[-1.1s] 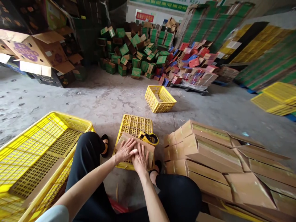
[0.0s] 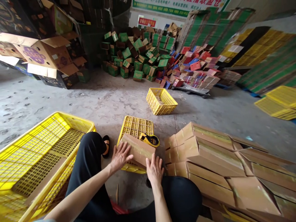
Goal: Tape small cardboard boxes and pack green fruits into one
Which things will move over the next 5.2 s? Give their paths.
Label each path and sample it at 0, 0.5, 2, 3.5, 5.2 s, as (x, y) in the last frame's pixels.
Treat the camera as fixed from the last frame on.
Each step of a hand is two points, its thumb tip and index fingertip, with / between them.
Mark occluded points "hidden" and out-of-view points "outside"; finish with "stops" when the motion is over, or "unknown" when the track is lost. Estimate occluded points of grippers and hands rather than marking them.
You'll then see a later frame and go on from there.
left hand: (131, 156)/(131, 146) (131, 150)/(129, 141) (131, 155)/(131, 146) (135, 152)/(135, 142) unknown
right hand: (147, 159)/(153, 154) (138, 156)/(141, 148) (139, 162)/(142, 153) (131, 154)/(132, 146) (126, 159)/(134, 146)

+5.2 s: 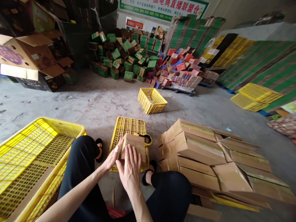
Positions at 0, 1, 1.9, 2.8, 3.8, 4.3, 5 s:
right hand: (119, 159)/(126, 145) (123, 161)/(129, 148) (130, 154)/(134, 142) (132, 149)/(130, 139) (125, 150)/(124, 138) (130, 175)/(129, 158) (129, 142)/(133, 132)

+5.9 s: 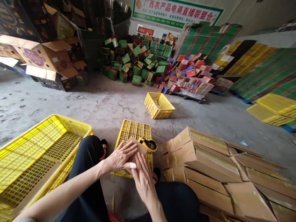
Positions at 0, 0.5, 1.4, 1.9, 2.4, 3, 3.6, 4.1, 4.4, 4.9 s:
small brown cardboard box: (135, 154) (131, 156) (132, 157) (133, 155) (135, 163) stops
left hand: (135, 166)/(139, 147) (134, 186)/(141, 173) (127, 161)/(129, 144) (123, 153)/(124, 142) (117, 148)/(121, 145) (124, 170)/(121, 156) (133, 185)/(135, 166) (135, 177)/(135, 160) (129, 165)/(130, 151) (135, 175)/(137, 159)
right hand: (132, 170)/(136, 154) (134, 157)/(135, 145) (137, 171)/(141, 154) (131, 171)/(146, 155) (114, 165)/(118, 153) (135, 175)/(140, 165) (129, 180)/(130, 167) (128, 172)/(128, 160) (139, 167)/(143, 159) (130, 169)/(131, 157)

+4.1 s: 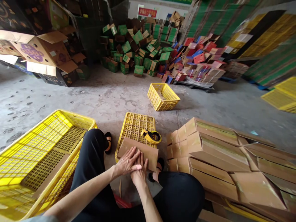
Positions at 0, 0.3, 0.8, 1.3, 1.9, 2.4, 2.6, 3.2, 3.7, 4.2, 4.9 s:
small brown cardboard box: (138, 154) (139, 154) (138, 154) (139, 154) (139, 154) (139, 155) (139, 155) (139, 155) (146, 152) (138, 150) (139, 150)
left hand: (140, 167)/(139, 152) (134, 157)/(134, 144) (140, 166)/(142, 151) (132, 152)/(131, 140) (134, 154)/(133, 143) (134, 153)/(132, 140) (139, 160)/(136, 146) (128, 158)/(125, 145) (129, 147)/(129, 145) (123, 149)/(130, 139) (135, 175)/(139, 149)
right hand: (133, 163)/(133, 152) (144, 158)/(148, 151) (135, 160)/(136, 149) (148, 157)/(155, 152) (132, 157)/(134, 148) (148, 157)/(154, 151) (144, 161)/(150, 153) (149, 165)/(156, 162) (150, 160)/(160, 149) (121, 161)/(127, 146) (134, 164)/(142, 150)

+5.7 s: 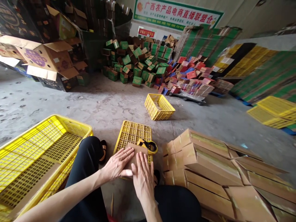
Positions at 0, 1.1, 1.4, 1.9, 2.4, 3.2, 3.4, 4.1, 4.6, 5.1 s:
left hand: (133, 176)/(135, 152) (124, 192)/(129, 162) (124, 190)/(128, 162) (135, 187)/(136, 160) (132, 168)/(133, 148) (137, 179)/(138, 153) (140, 185)/(140, 158) (140, 185)/(141, 158) (140, 187)/(143, 159) (127, 181)/(131, 155)
right hand: (133, 166)/(137, 153) (128, 180)/(135, 164) (129, 183)/(135, 166) (135, 175)/(140, 160) (134, 167)/(136, 153) (137, 169)/(146, 157) (140, 173)/(147, 161) (145, 162)/(147, 152) (139, 181)/(142, 166) (137, 168)/(140, 156)

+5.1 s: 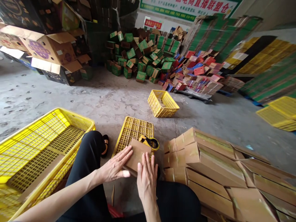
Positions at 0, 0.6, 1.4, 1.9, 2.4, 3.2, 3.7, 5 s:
left hand: (129, 177)/(133, 152) (130, 166)/(133, 146) (133, 171)/(134, 150) (138, 167)/(135, 149) (127, 153)/(126, 144) (139, 174)/(136, 158) (137, 163)/(137, 152) (128, 153)/(130, 145)
right hand: (139, 165)/(142, 153) (132, 167)/(137, 154) (142, 176)/(147, 165) (147, 165)/(153, 155) (125, 161)/(126, 153) (135, 172)/(137, 161) (137, 164)/(137, 154) (140, 164)/(149, 160)

